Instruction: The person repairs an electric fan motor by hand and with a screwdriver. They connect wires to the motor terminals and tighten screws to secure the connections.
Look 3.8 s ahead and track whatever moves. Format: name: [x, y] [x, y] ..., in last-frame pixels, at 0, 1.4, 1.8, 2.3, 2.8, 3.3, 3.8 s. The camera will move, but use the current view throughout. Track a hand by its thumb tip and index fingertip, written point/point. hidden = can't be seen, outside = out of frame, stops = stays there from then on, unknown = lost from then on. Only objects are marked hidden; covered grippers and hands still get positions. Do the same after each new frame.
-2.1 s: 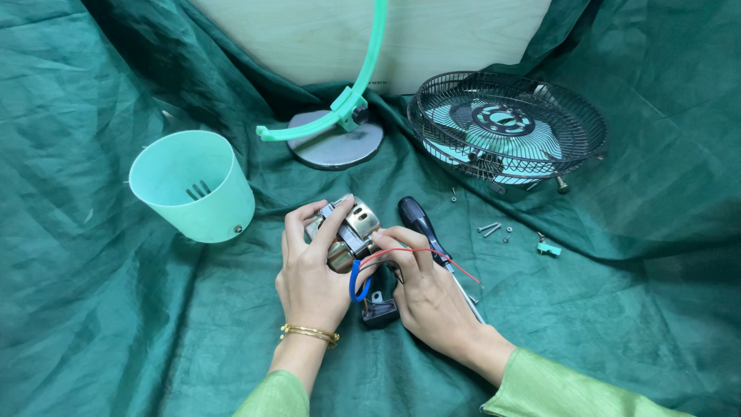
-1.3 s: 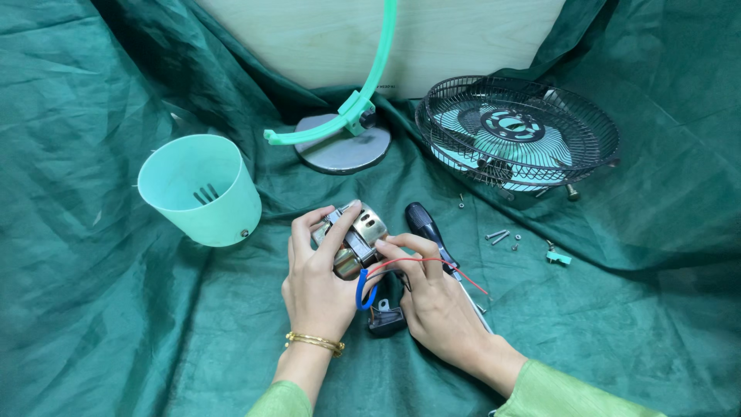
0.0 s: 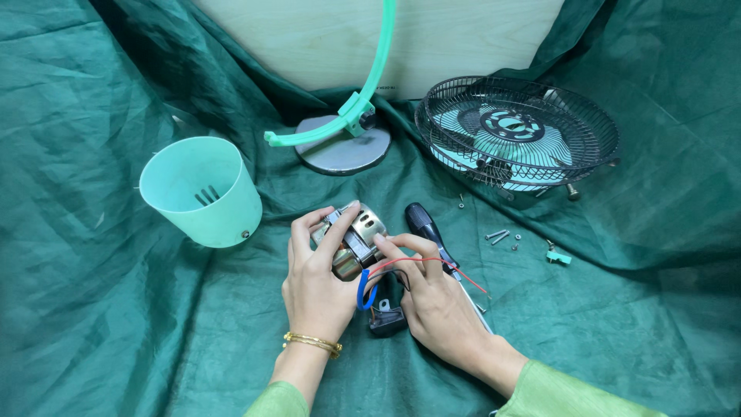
left hand: [389, 266]/[356, 207] [388, 265]/[357, 210] [386, 263]/[356, 209] [365, 269]/[356, 205] stops

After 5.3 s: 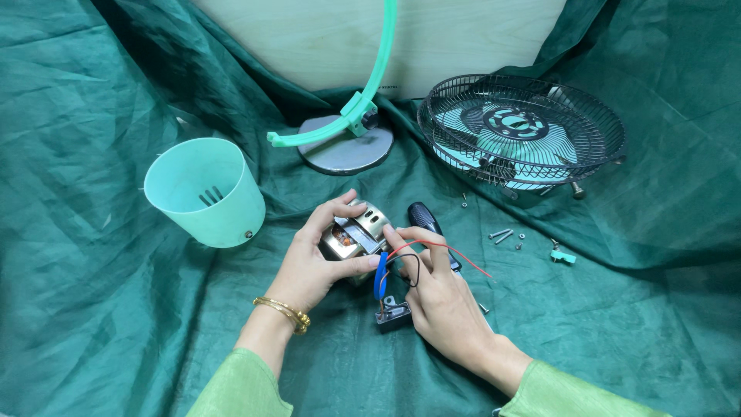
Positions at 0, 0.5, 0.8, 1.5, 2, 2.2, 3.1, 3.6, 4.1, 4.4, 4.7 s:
right hand: [416, 294]/[389, 228] [404, 270]/[392, 234] [399, 257]/[392, 232] stops

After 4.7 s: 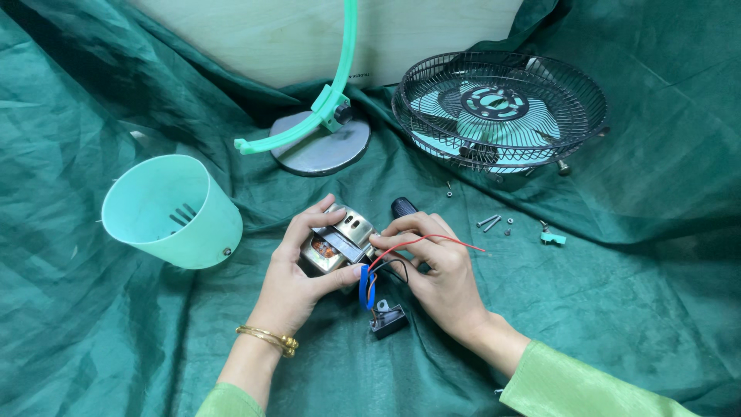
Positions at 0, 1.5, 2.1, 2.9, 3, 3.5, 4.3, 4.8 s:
left hand: [360, 276]/[342, 215] [362, 278]/[344, 215] [362, 275]/[345, 217] [362, 274]/[343, 214] [363, 274]/[344, 213] [348, 264]/[322, 229] [353, 272]/[341, 265] [355, 271]/[341, 264]
right hand: [386, 261]/[373, 238] [385, 258]/[374, 237] [387, 259]/[376, 238] [385, 257]/[375, 237] [387, 254]/[376, 233] [463, 213]/[462, 199] [489, 229]/[486, 220] [489, 227]/[486, 219]

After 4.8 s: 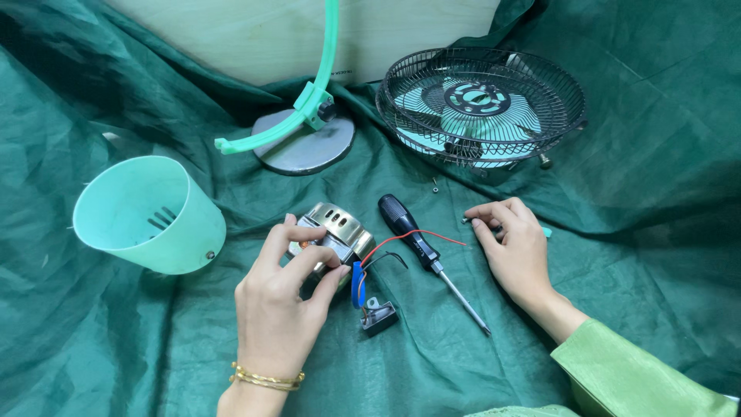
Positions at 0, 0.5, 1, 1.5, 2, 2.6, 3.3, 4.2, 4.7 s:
long silver bolt: hidden hidden hidden hidden hidden hidden hidden [302, 287] [381, 254]
left hand: [342, 271]/[327, 264] [342, 269]/[328, 263] [340, 270]/[327, 262] [333, 280]/[321, 267] [335, 285]/[321, 270] [326, 281]/[314, 270] [323, 290]/[309, 279] [296, 298]/[280, 291] [313, 287]/[301, 279]
right hand: [475, 222]/[471, 214] [475, 222]/[471, 213] [476, 223]/[471, 214] [476, 224]/[475, 213] [477, 224]/[477, 215] [478, 225]/[477, 214] [479, 225]/[477, 215] [488, 227]/[484, 212] [438, 225]/[429, 216]

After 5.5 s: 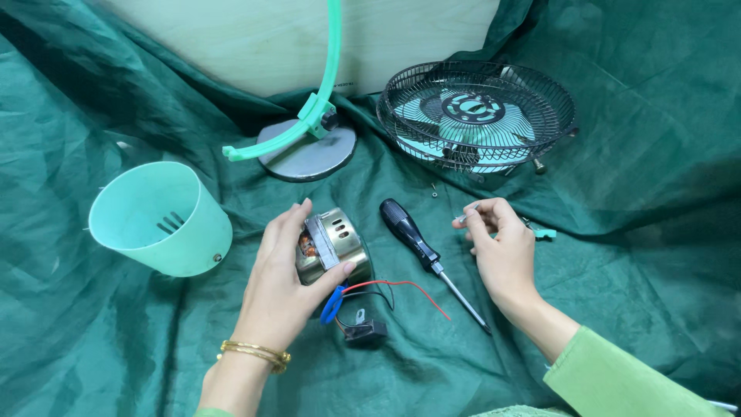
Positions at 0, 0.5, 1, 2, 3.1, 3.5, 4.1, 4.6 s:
long silver bolt: [461, 218] [457, 227] [452, 230] [450, 231] [447, 238] stops
left hand: [351, 266]/[306, 199] [350, 266]/[313, 210] [350, 268]/[309, 213] [360, 283]/[305, 211] [340, 290]/[308, 220] [342, 293]/[306, 219] [346, 299]/[314, 219] [350, 298]/[320, 219]
right hand: [469, 211]/[468, 214] [453, 234]/[459, 231] [450, 237]/[458, 232] [449, 235]/[452, 225] [320, 274]/[313, 208] [327, 273]/[320, 214] [343, 299]/[332, 222] [348, 298]/[331, 220]

